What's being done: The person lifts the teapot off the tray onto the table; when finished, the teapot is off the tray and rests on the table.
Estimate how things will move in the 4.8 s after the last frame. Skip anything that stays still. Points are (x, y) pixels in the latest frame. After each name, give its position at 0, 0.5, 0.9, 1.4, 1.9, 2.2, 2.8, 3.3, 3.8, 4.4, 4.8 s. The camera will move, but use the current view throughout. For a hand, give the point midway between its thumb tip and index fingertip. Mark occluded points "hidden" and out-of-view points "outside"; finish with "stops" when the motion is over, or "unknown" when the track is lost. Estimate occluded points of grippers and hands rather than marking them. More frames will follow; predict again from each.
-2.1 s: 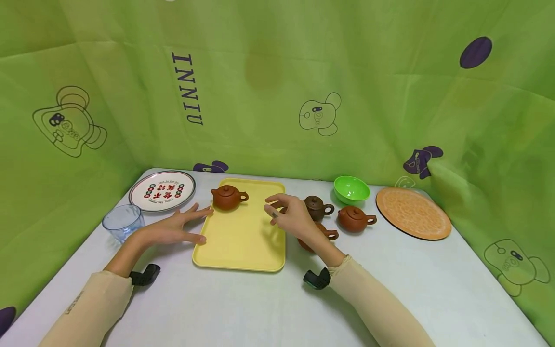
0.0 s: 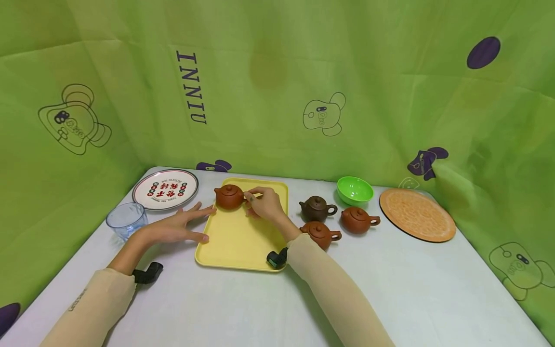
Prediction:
reddish-brown clay teapot: (229, 198) (229, 198) (231, 198) (230, 199) (240, 199) (252, 203) (285, 206) (311, 211) (334, 223) (358, 236) (365, 243)
right hand: (242, 194) (244, 194) (246, 194) (247, 193) (259, 194) (272, 197) (307, 202) (334, 208) (358, 220) (382, 234) (389, 239)

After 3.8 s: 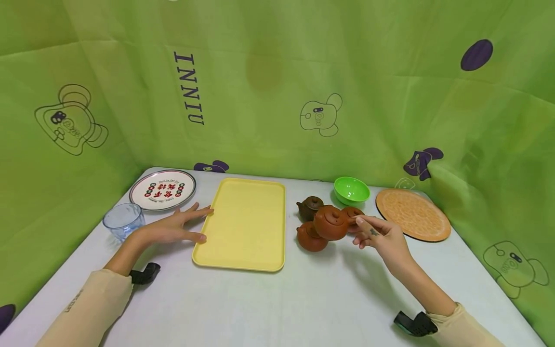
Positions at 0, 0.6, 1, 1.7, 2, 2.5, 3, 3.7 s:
reddish-brown clay teapot: (330, 223) (354, 236) (361, 243) (358, 246) stops
right hand: (355, 220) (378, 234) (385, 239) (382, 243) stops

